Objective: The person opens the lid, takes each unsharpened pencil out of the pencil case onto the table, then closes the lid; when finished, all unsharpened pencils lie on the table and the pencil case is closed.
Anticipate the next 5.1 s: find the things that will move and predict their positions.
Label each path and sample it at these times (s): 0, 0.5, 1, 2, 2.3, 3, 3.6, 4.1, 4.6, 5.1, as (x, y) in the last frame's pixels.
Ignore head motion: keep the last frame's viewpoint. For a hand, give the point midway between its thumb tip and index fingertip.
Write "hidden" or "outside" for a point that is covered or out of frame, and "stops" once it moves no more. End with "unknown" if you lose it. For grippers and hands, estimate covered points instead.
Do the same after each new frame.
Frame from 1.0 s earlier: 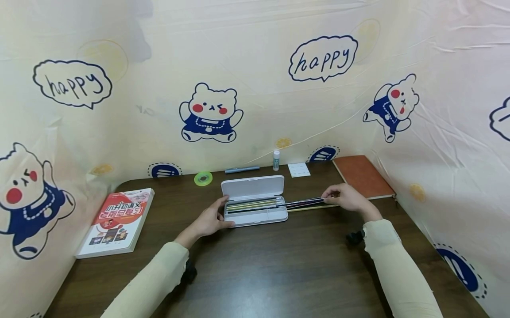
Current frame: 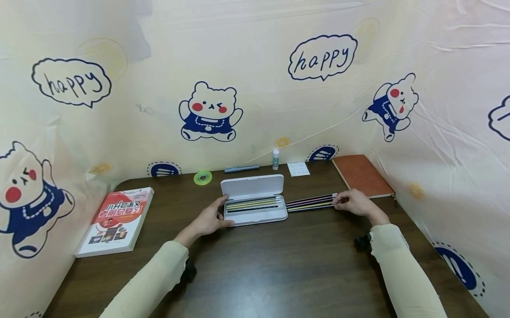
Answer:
yellow striped pencil: (251, 204) (251, 204) (251, 204) (251, 204) (251, 204) (251, 204) (252, 206) (254, 206) (266, 202) (286, 198)
right hand: (327, 206) (325, 207) (313, 200) (273, 200) (268, 202) (265, 204) (266, 207) (270, 204) (281, 200) (301, 197)

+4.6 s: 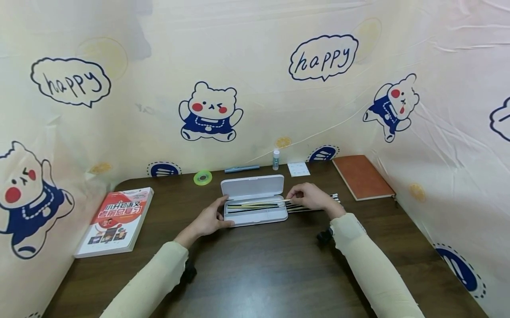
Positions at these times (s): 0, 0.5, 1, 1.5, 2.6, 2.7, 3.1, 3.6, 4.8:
yellow striped pencil: (266, 202) (286, 199) (306, 202) (317, 211) stops
right hand: (281, 201) (301, 198) (321, 201) (330, 208) (324, 206) (322, 204) (310, 200) (291, 199) (267, 208)

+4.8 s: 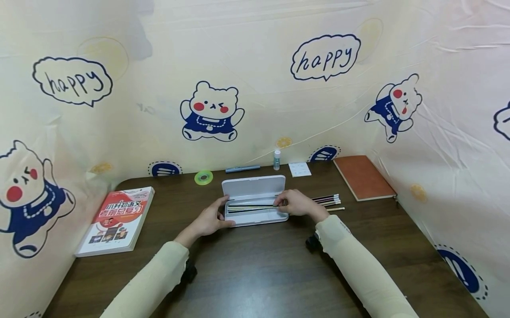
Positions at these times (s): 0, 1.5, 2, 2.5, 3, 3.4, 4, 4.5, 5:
dark blue striped pencil: (253, 209) (262, 201) (280, 203) (302, 203) (315, 206) (316, 211) stops
right hand: (268, 208) (277, 203) (295, 200) (316, 201) (329, 207) (329, 210) (326, 210) (310, 199) (291, 198)

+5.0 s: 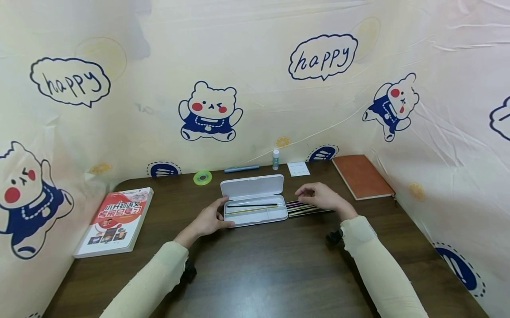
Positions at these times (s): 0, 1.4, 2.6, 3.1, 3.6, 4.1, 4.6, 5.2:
yellow pencil: (253, 210) (253, 211) (266, 207) (289, 204) (312, 209) (314, 215) stops
right hand: (289, 197) (267, 209) (279, 203) (304, 202) (326, 208) (328, 212) (324, 210) (304, 199)

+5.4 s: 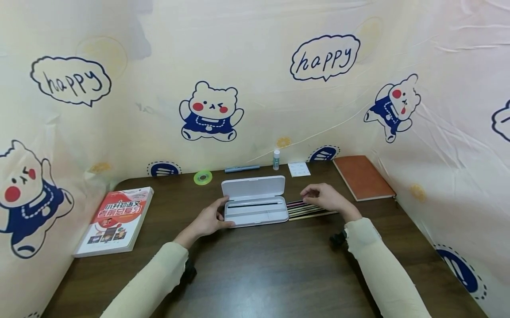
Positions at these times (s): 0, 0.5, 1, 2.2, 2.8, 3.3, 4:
black pencil: (254, 205) (254, 205) (254, 207) (255, 210) (265, 204) (291, 201) (314, 214)
right hand: (294, 198) (274, 202) (268, 207) (269, 209) (280, 202) (306, 201) (327, 212)

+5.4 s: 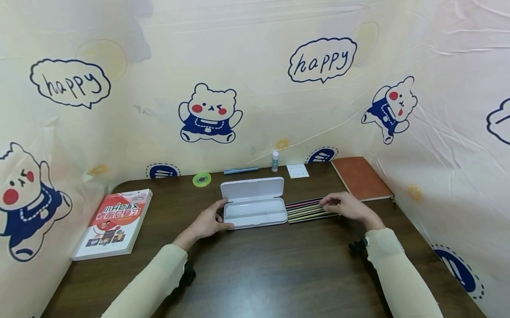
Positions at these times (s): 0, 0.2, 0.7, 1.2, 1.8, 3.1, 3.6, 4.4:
teal and white pencil: (253, 213) (253, 213) (253, 213) (253, 213) (253, 213) (253, 211) (264, 209) (296, 209)
right hand: (314, 206) (306, 204) (287, 203) (271, 208) (267, 212) (267, 210) (277, 207) (310, 207)

